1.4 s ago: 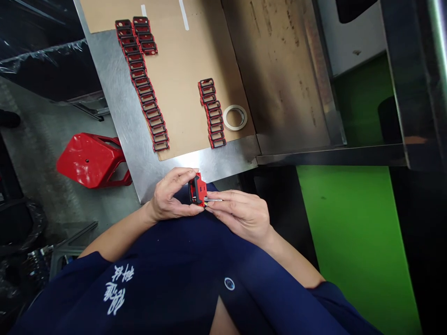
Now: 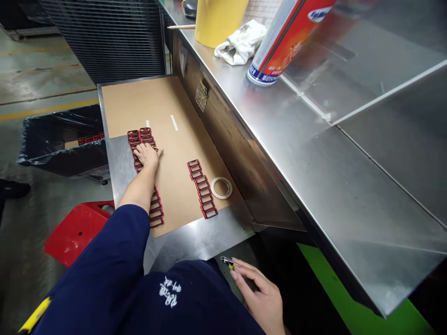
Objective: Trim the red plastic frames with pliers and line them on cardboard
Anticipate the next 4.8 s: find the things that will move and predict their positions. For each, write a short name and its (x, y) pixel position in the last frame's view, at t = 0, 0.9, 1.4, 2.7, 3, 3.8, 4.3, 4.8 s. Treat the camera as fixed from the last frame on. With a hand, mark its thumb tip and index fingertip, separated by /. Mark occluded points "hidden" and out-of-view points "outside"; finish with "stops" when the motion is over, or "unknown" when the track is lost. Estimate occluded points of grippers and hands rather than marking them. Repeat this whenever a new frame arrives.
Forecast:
small yellow-handled pliers: (228, 263) (223, 269) (223, 270) (215, 319) (214, 321) (209, 330) (218, 288) (228, 279)
red and black plastic frame: (193, 165) (193, 165) (184, 158) (196, 309) (195, 309) (194, 310) (190, 270) (152, 155)
left hand: (160, 150)/(147, 146) (164, 152)/(163, 145) (186, 166)/(183, 163) (198, 328)/(194, 296) (196, 328)/(192, 296) (196, 327)/(180, 309) (190, 275)/(185, 244) (161, 157)/(152, 153)
right hand: (234, 271)/(232, 270) (229, 277)/(226, 276) (227, 280)/(224, 280) (213, 332)/outside outside outside (223, 300)/(224, 295) (234, 284)/(234, 282)

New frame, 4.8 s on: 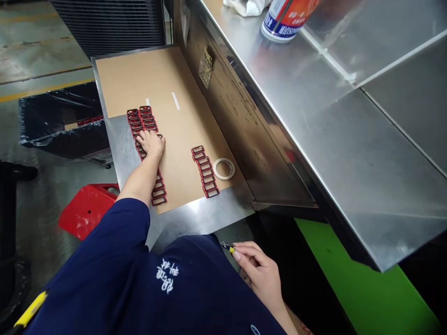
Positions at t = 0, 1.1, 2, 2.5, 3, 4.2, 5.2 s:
small yellow-handled pliers: (228, 248) (223, 242) (224, 241) (196, 276) (205, 268) (212, 278) (213, 263)
red and black plastic frame: (198, 151) (198, 151) (193, 181) (189, 242) (195, 258) (198, 269) (192, 252)
left hand: (163, 138)/(154, 135) (155, 135)/(150, 133) (193, 189)/(190, 183) (188, 231)/(195, 238) (194, 273)/(202, 242) (202, 282)/(206, 254) (194, 271)/(189, 238)
right hand: (234, 251)/(233, 251) (228, 246)/(228, 246) (226, 248)/(224, 246) (203, 279)/(201, 280) (214, 276)/(214, 270) (210, 290)/(205, 289) (218, 273)/(219, 271)

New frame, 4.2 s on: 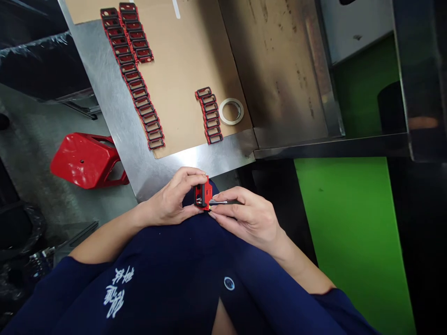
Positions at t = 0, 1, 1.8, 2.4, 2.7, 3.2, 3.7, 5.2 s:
small yellow-handled pliers: (217, 203) (218, 192) (220, 192) (223, 196) (223, 191) (200, 189) (211, 192) (216, 203)
red and black plastic frame: (203, 195) (195, 183) (145, 69) (145, 63) stops
red and black plastic frame: (203, 93) (203, 93) (203, 93) (201, 88) (193, 85) (201, 171) (204, 182) (205, 193)
left hand: (205, 208)/(212, 181) (196, 201)/(193, 170) (147, 71)/(144, 69) (195, 100)/(207, 93) (198, 97)/(199, 94) (201, 164)/(202, 167) (200, 199)/(205, 164) (206, 212)/(207, 171)
right hand: (214, 212)/(209, 211) (222, 200)/(223, 197) (225, 194)/(221, 195) (228, 200)/(229, 206) (228, 195)/(227, 200) (205, 194)/(206, 193) (221, 196)/(217, 196) (215, 210)/(216, 211)

